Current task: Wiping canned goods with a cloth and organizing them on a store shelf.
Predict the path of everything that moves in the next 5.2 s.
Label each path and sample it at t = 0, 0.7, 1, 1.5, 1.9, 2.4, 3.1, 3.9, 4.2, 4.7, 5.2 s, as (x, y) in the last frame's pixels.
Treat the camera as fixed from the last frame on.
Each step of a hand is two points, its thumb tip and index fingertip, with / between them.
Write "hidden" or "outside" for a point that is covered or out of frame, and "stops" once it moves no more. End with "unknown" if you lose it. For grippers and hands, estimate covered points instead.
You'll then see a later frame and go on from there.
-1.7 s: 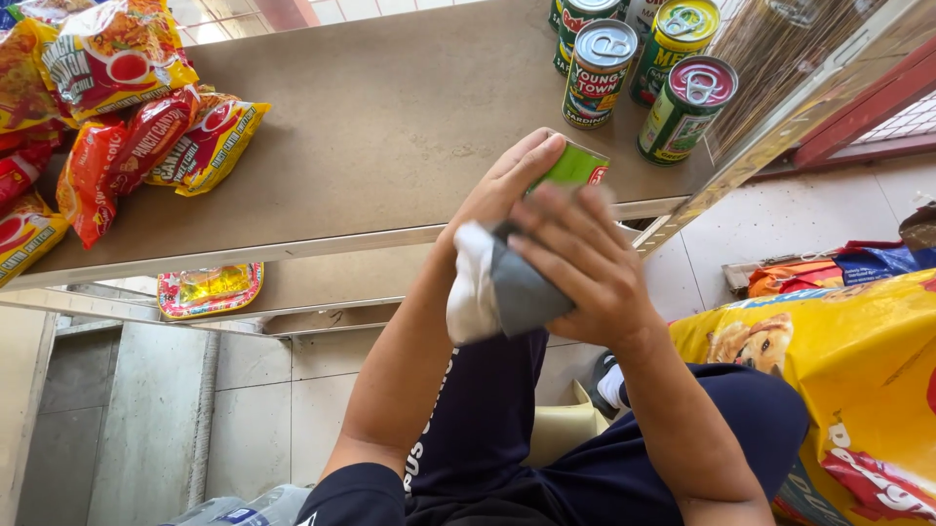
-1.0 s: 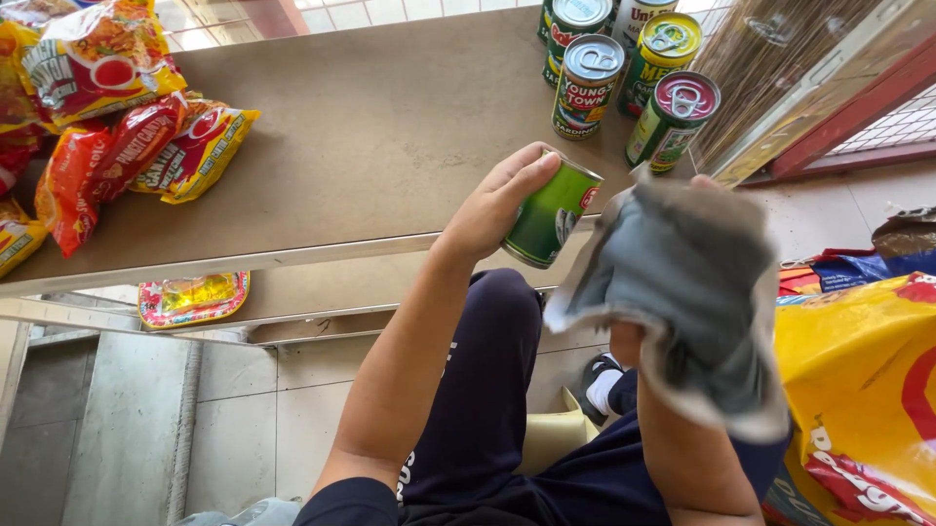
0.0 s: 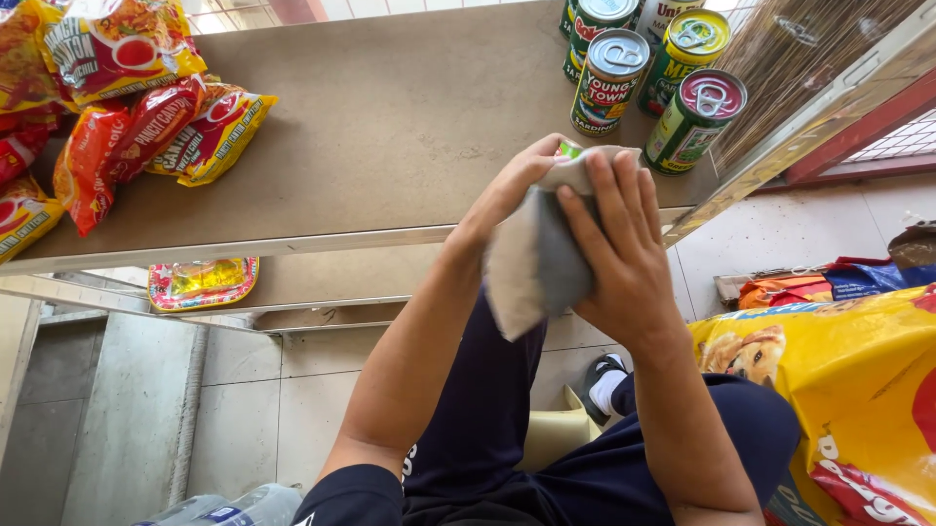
green 555 sardines can: (567, 152) (575, 195) (574, 191) (568, 191) (554, 187) (564, 175) (558, 174) (582, 182) (576, 200) (558, 211) (580, 183)
gray and white cloth: (541, 251) (569, 280) (606, 280) (733, 211) (578, 227) (563, 253) (559, 253) (641, 247) (695, 230) (569, 261) (634, 253)
left hand: (560, 162)/(582, 171) (583, 157)/(593, 138) (574, 146)/(588, 134) (562, 132)/(590, 130) (561, 140)/(593, 134) (574, 144)/(590, 157) (548, 129)/(602, 143) (559, 141)/(585, 137) (576, 151)/(590, 149) (572, 146)/(587, 160) (571, 147)/(596, 140)
right hand: (568, 242)/(553, 202) (560, 223)/(620, 171) (567, 258)/(594, 210) (677, 248)/(688, 214) (546, 245)/(608, 168) (550, 255)/(559, 203) (545, 248)/(556, 205) (599, 238)/(677, 208) (619, 259)/(647, 223) (567, 237)/(592, 181) (578, 244)/(632, 178)

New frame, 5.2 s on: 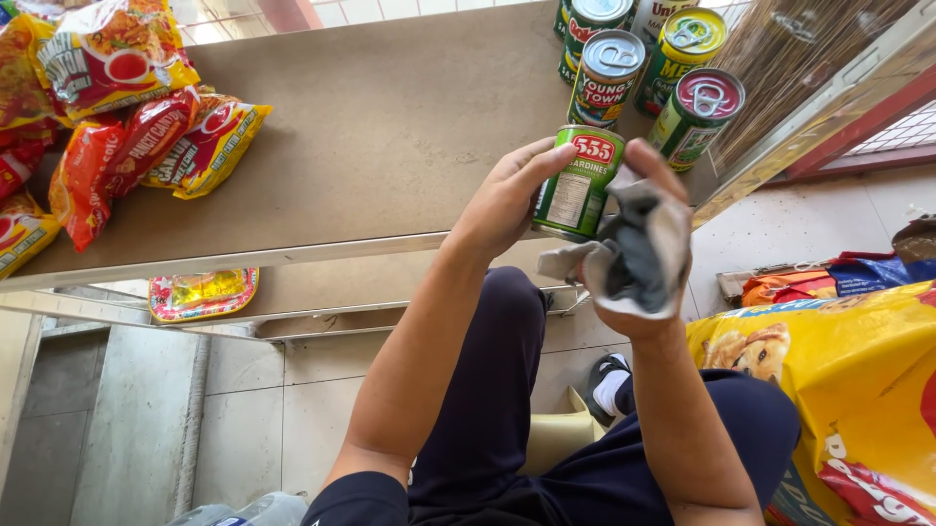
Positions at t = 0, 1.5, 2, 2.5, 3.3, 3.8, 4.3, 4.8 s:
green 555 sardines can: (576, 183) (565, 182) (576, 153) (569, 182) (559, 199) (565, 181) (568, 188) (566, 178)
gray and white cloth: (632, 254) (663, 270) (563, 244) (613, 248) (591, 245) (574, 271) (607, 232) (580, 244)
left hand: (566, 147)/(592, 138) (561, 135)/(578, 159) (565, 138)/(592, 153) (560, 140)/(588, 154) (560, 155)/(580, 156) (566, 153)/(568, 146) (554, 140)/(562, 139) (557, 136)/(586, 152)
right hand: (575, 246)/(628, 177) (635, 242)/(637, 207) (557, 239)/(578, 186) (582, 235)/(619, 172) (554, 230)/(610, 168) (557, 253)/(573, 214) (585, 234)/(633, 185) (566, 251)/(594, 202)

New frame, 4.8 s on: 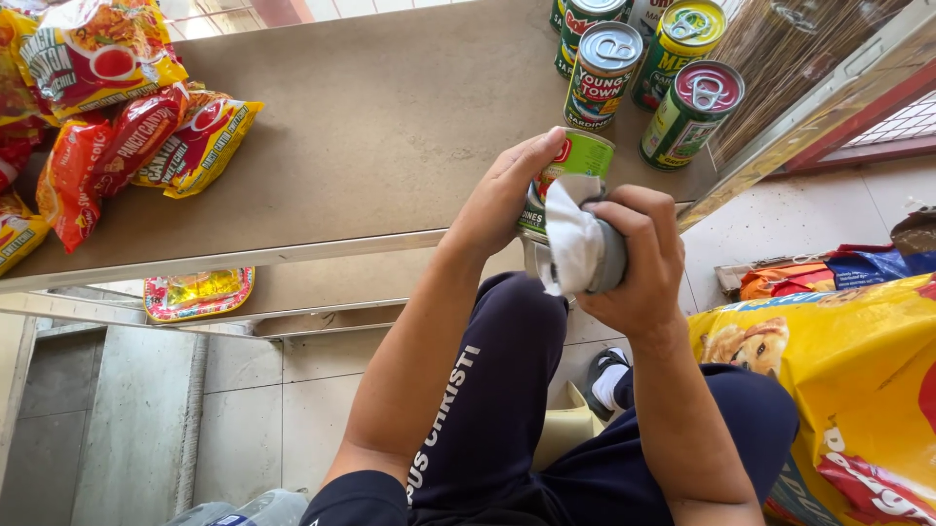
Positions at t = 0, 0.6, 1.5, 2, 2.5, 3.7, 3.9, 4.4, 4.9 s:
green 555 sardines can: (566, 175) (568, 177) (549, 202) (561, 186) (559, 190) (555, 186) (559, 193) (528, 199) (547, 184)
gray and white cloth: (579, 241) (592, 241) (593, 234) (573, 251) (627, 209) (646, 217) (620, 213) (564, 223) (576, 257)
left hand: (557, 133)/(586, 149) (556, 139)/(583, 143) (567, 152)/(582, 169) (556, 149)/(574, 166) (551, 141)/(573, 157) (548, 147)/(574, 145) (562, 155)/(580, 156) (550, 153)/(571, 152) (540, 147)/(559, 139)
right hand: (565, 248)/(593, 199) (564, 272)/(596, 198) (564, 243)/(597, 202) (558, 283)/(579, 221) (578, 231)/(647, 172) (609, 248)/(655, 189) (578, 239)/(638, 173) (537, 238)/(578, 188) (550, 269)/(587, 222)

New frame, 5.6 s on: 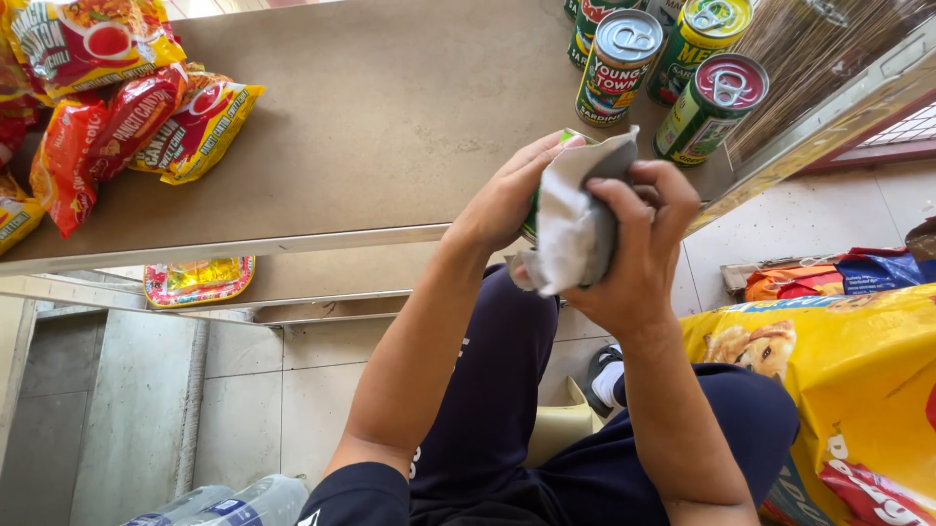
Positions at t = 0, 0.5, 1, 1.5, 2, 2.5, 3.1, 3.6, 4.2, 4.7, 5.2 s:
green 555 sardines can: (538, 197) (568, 180) (569, 185) (571, 144) (576, 178) (535, 223) (576, 171) (575, 167) (583, 181) (581, 140) (577, 169)
gray and white cloth: (573, 219) (571, 258) (637, 246) (571, 217) (580, 262) (587, 205) (574, 244) (582, 224) (642, 206) (580, 208) (572, 245)
left hand: (566, 145)/(593, 144) (562, 142)/(591, 144) (574, 146)/(585, 136) (575, 155)/(590, 137) (568, 146)/(578, 134) (556, 136)/(585, 148) (551, 123)/(575, 156) (564, 124)/(583, 143) (579, 137)/(608, 149) (569, 140)/(596, 131) (571, 131)/(579, 130)
right hand: (519, 255)/(598, 181) (558, 241)/(579, 220) (617, 233)/(654, 209) (553, 234)/(579, 187) (559, 253)/(582, 212) (531, 250)/(599, 171) (565, 230)/(578, 209) (570, 223)/(584, 189) (572, 247)/(654, 164) (561, 220)/(600, 206) (557, 242)/(585, 227)

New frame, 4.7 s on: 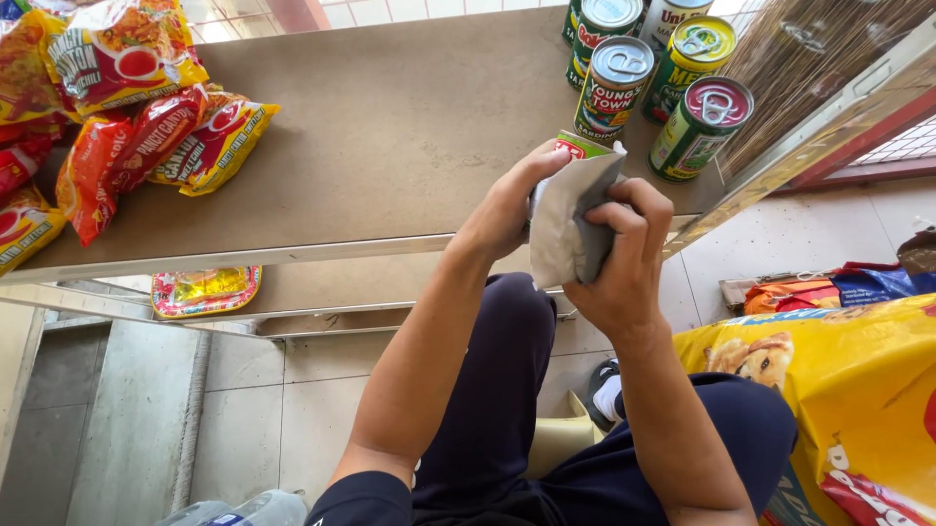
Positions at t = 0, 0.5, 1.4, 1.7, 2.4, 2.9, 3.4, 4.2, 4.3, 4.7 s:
green 555 sardines can: (573, 153) (571, 181) (580, 160) (562, 172) (581, 189) (571, 174) (575, 159) (571, 184) stops
gray and white cloth: (573, 219) (566, 255) (564, 235) (599, 248) (620, 252) (596, 230) (586, 222) (594, 217) (586, 220) (594, 214)
left hand: (562, 153)/(588, 144) (563, 144)/(572, 143) (561, 144)/(586, 150) (576, 155)/(570, 142) (579, 168)/(586, 131) (569, 157)/(587, 144) (575, 157)/(585, 144) (584, 142)/(593, 155) (584, 142)/(592, 153) (595, 146)/(594, 159)
right hand: (555, 230)/(593, 217) (552, 253)/(579, 237) (566, 240)/(573, 195) (578, 236)/(600, 208) (596, 232)/(627, 195) (578, 232)/(601, 197) (575, 243)/(585, 187) (571, 232)/(614, 171) (561, 234)/(608, 170) (560, 238)/(607, 169)

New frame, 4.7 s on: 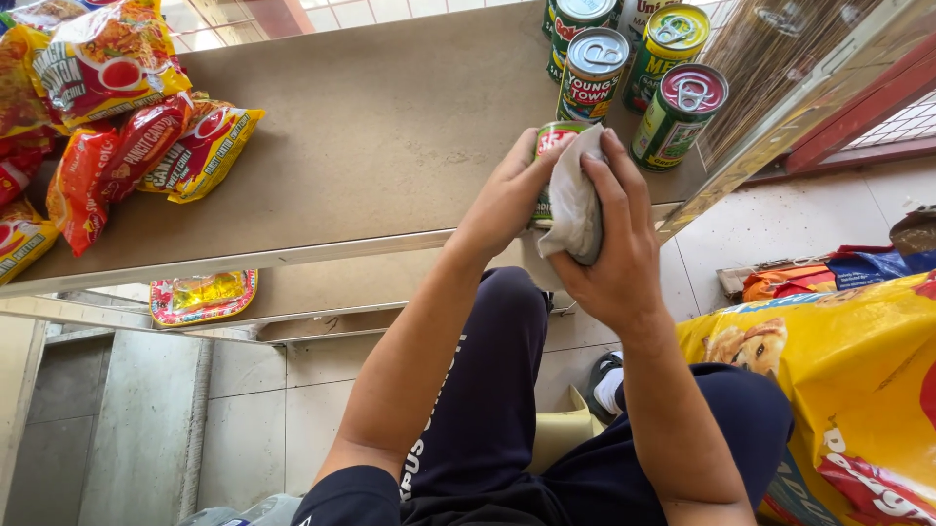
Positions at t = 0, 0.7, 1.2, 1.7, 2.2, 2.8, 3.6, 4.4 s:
green 555 sardines can: (551, 172) (544, 159) (557, 171) (555, 201) (561, 212) (555, 223) (577, 223) (571, 219)
gray and white cloth: (573, 205) (633, 196) (695, 189) (592, 240) (602, 215) (596, 226) (630, 243) (601, 261)
left hand: (571, 137)/(572, 151) (569, 172)/(555, 143) (591, 222)/(578, 138) (573, 250)/(593, 175) (574, 253)/(597, 190) (581, 259)/(597, 203) (573, 260)/(599, 195) (580, 265)/(603, 197)
right hand: (542, 230)/(583, 159) (662, 190)/(632, 184) (739, 197)/(721, 180) (575, 255)/(574, 209) (578, 248)/(610, 176) (556, 274)/(571, 215) (628, 278)/(621, 206) (599, 306)/(584, 242)

